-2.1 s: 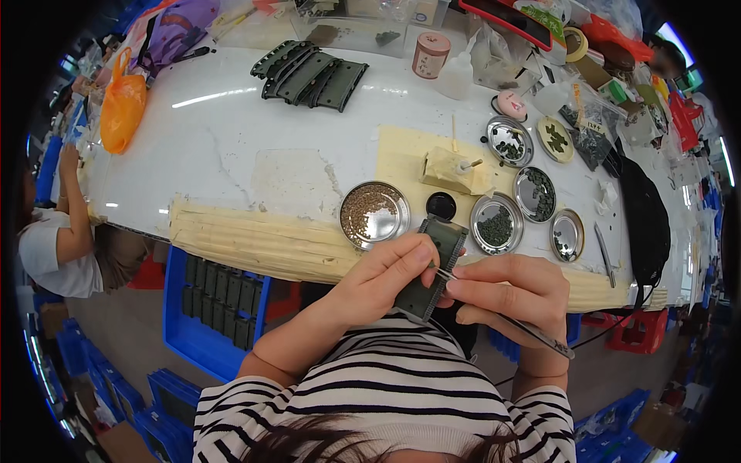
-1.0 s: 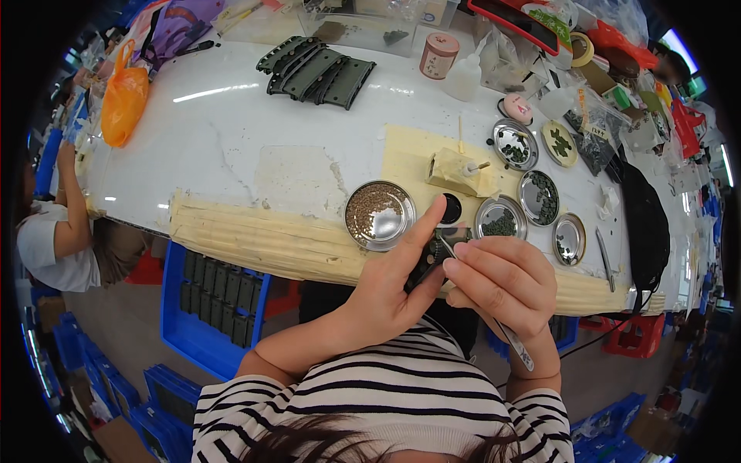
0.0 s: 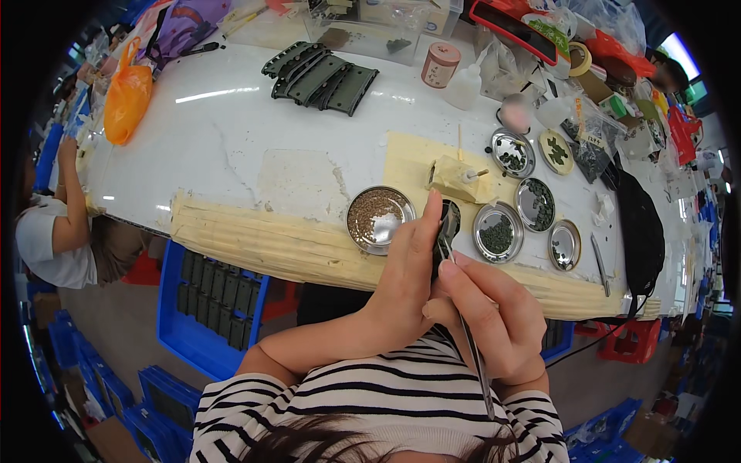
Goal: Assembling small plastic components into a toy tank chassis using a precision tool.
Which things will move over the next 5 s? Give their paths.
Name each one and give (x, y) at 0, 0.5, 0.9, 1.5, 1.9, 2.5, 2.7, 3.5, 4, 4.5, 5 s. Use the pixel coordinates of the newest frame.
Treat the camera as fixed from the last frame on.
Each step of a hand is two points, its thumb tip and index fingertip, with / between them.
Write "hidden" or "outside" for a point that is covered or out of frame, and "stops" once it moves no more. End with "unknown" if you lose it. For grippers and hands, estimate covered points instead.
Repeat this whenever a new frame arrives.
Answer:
dark green toy tank chassis: (443, 237) (443, 239) (442, 239) (442, 238) (441, 233) (426, 241) (422, 237) (426, 239) (425, 242) (416, 254) (423, 266)
metal tweezers: (468, 330) (474, 332) (477, 331) (476, 340) (504, 322) (555, 252) (538, 231) (500, 279) (524, 273) (511, 216) (536, 249)
thin glue applicator needle: (479, 174) (479, 174) (479, 174) (479, 174) (479, 174) (479, 174) (479, 174) (479, 174) (479, 174) (480, 172) (474, 216)
left hand: (451, 282)/(430, 192) (443, 278)/(434, 198) (436, 272)/(429, 197) (443, 274)/(429, 199) (447, 266)/(433, 196) (432, 261)/(445, 227) (429, 252)/(442, 223) (393, 211)/(446, 222) (387, 203)/(448, 222) (403, 207)/(432, 239) (412, 214)/(449, 243)
right hand: (450, 303)/(448, 266) (454, 309)/(447, 265) (451, 307)/(445, 265) (456, 307)/(449, 267) (444, 309)/(470, 256) (526, 212)/(528, 204) (517, 191)/(516, 177) (446, 273)/(472, 260) (481, 259)/(492, 246) (487, 182)/(493, 169) (501, 212)/(502, 204)

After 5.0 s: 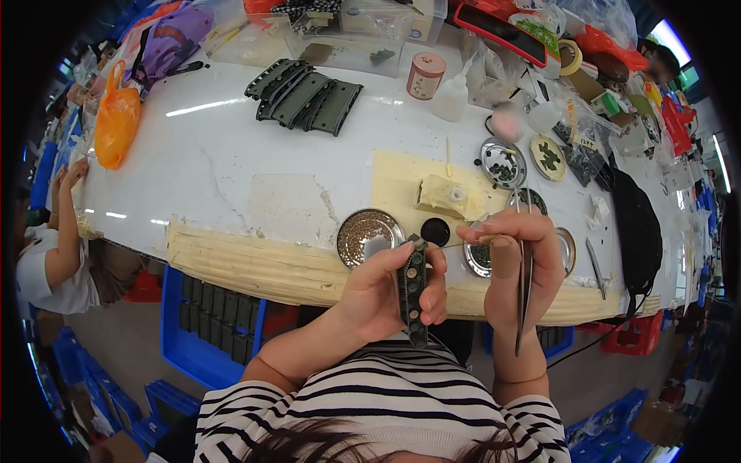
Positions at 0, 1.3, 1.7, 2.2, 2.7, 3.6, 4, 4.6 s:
dark green toy tank chassis: (413, 289) (421, 271) (409, 272) (405, 267) (401, 262) stops
metal tweezers: (526, 272) (522, 252) (515, 272) (511, 269) (511, 239) (477, 320) (479, 314) (474, 321)
thin glue applicator needle: (461, 243) (496, 191) (456, 257) (450, 255) (487, 191) (465, 187) stops
left hand: (401, 238)/(439, 265) (414, 265)/(434, 253) (428, 288)/(426, 247) unknown
right hand: (490, 235)/(491, 226) (505, 196)/(518, 193) (494, 235)/(480, 230) (490, 237)/(477, 231) (494, 186)/(504, 186) (427, 299)/(441, 272) (430, 293)/(441, 266) (430, 295)/(434, 273)

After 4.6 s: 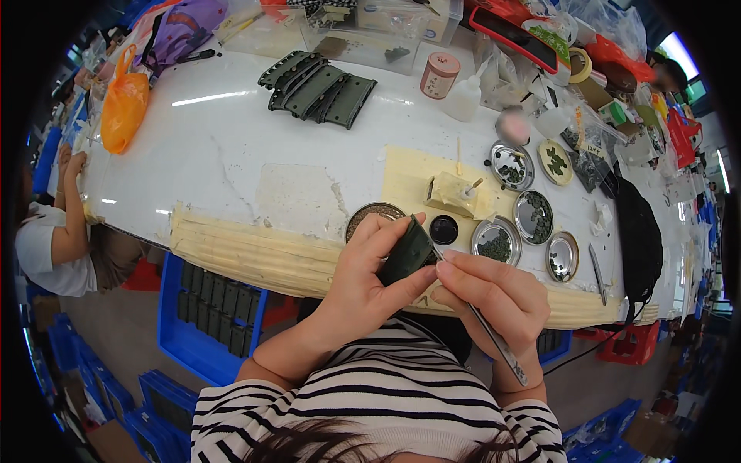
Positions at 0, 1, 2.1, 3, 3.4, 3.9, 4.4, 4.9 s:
dark green toy tank chassis: (409, 251) (410, 253) (429, 284) (234, 184) (236, 190) stops
dark green toy tank chassis: (279, 67) (279, 67) (279, 67) (279, 67) (285, 65) (365, 219) (419, 270) (405, 261)
metal tweezers: (482, 317) (483, 320) (536, 311) (546, 301) (551, 312) (501, 290) (489, 310) (528, 256)
left hand: (430, 274)/(419, 216) (422, 270)/(424, 218) (403, 296)/(453, 261) (247, 185)/(225, 165) (301, 68)/(277, 64) (344, 244)/(328, 207) (382, 268)/(418, 230) (405, 260)/(407, 217)
right hand: (438, 290)/(444, 268) (444, 296)/(448, 268) (480, 299)/(502, 268) (516, 286)/(513, 257) (536, 299)/(520, 269) (440, 300)/(473, 284) (426, 331)/(471, 303) (503, 243)/(503, 240)

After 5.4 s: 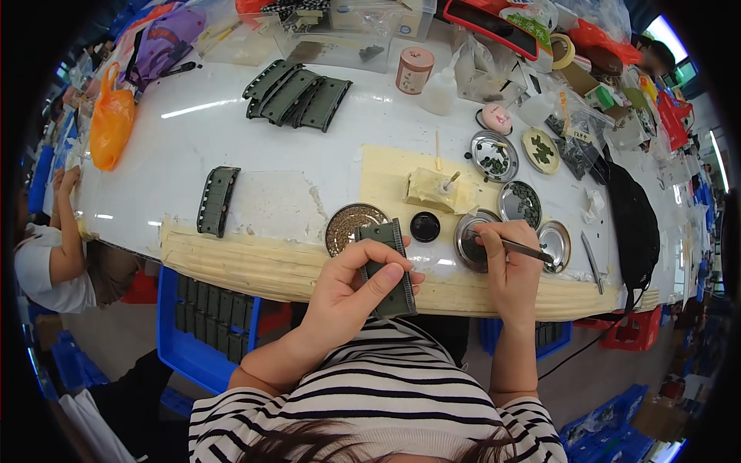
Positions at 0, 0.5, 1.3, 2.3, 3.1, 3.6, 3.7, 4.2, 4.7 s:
dark green toy tank chassis: (386, 269) (415, 272) (414, 269) (412, 264) (350, 248) (344, 244) (348, 244) (361, 249) (362, 249)
metal tweezers: (512, 245) (498, 304) (495, 298) (498, 289) (479, 249) (489, 253) (501, 264) (491, 290) (488, 291)
tiny dark green plastic component: hidden (433, 265) hidden hidden hidden hidden (436, 230) (406, 260) (406, 261)
left hand: (394, 268)/(402, 267) (414, 255)/(424, 273) (405, 247)/(432, 258) (410, 251)/(435, 256) (354, 246)/(346, 205) (336, 232)/(340, 202) (339, 232)/(344, 202) (349, 235)/(364, 208) (353, 235)/(358, 209)
right hand: (483, 233)/(484, 232) (443, 316)/(444, 272) (461, 286)/(450, 264) (471, 278)/(449, 258) (444, 233)/(443, 228) (453, 235)/(449, 227) (475, 252)/(462, 237) (462, 280)/(434, 267) (455, 278)/(432, 264)

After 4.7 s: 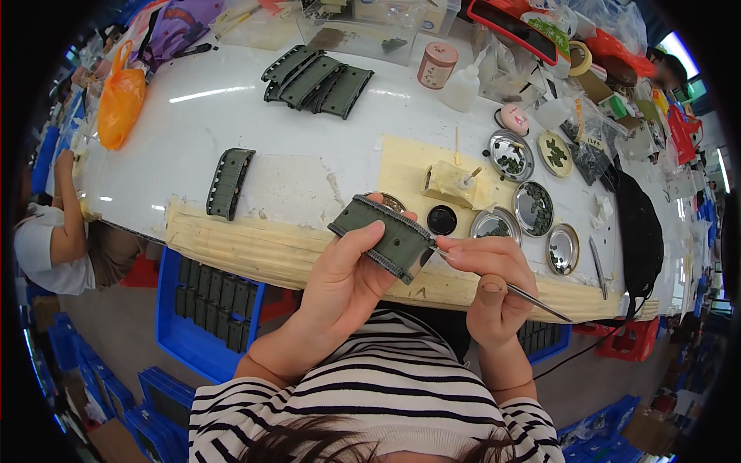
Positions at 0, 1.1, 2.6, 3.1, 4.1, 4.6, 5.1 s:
dark green toy tank chassis: (382, 238) (385, 239) (404, 224) (406, 223) (398, 215) (400, 216) (339, 203)
metal tweezers: (507, 286) (498, 291) (495, 325) (496, 324) (472, 308) (474, 306) (499, 292)
tiny dark green plastic component: (427, 252) (427, 256) (422, 260) (424, 250) (413, 225) (414, 226) (362, 214)
left hand: (373, 224)/(378, 198) (375, 229)/(387, 201) (353, 182)/(411, 167) (341, 177)/(410, 181) (336, 175)/(400, 198) (338, 177)/(399, 200) (288, 177)/(335, 161)
right hand: (475, 272)/(453, 257) (472, 283)/(449, 265) (447, 345)/(453, 286) (442, 346)/(452, 283) (433, 274)/(432, 257) (430, 281)/(434, 254) (438, 293)/(448, 253)

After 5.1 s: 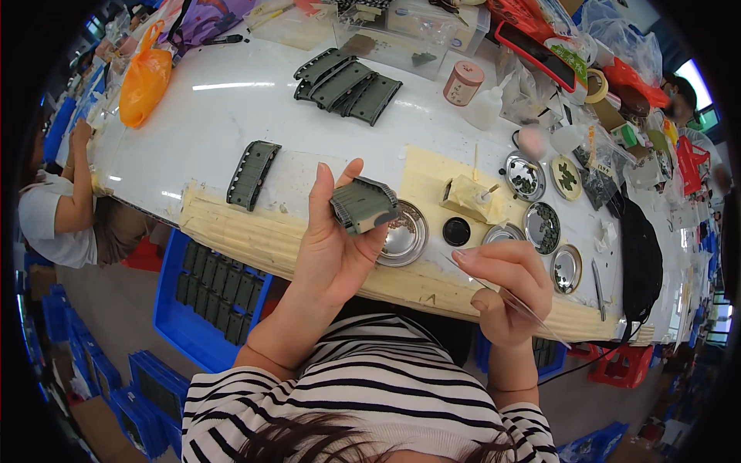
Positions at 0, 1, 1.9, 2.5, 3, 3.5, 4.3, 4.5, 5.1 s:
dark green toy tank chassis: (364, 205) (402, 228) (408, 233) (397, 225) (343, 197) (346, 205) (430, 253) stops
metal tweezers: (509, 301) (485, 318) (495, 309) (502, 303) (459, 248) (456, 248) (490, 305) (475, 313) (472, 315)
tiny dark green plastic component: (384, 218) (433, 262) (435, 265) (429, 257) hidden hidden hidden hidden hidden
left hand: (318, 173)/(363, 164) (392, 215)/(402, 181) (398, 218)/(412, 189) (385, 212)/(398, 176) (341, 188)/(343, 162) (342, 191)/(356, 180) (418, 221)/(433, 252) (421, 223)/(438, 253) (422, 226)/(439, 255)
right hand: (453, 297)/(466, 261) (434, 320)/(449, 275) unknown

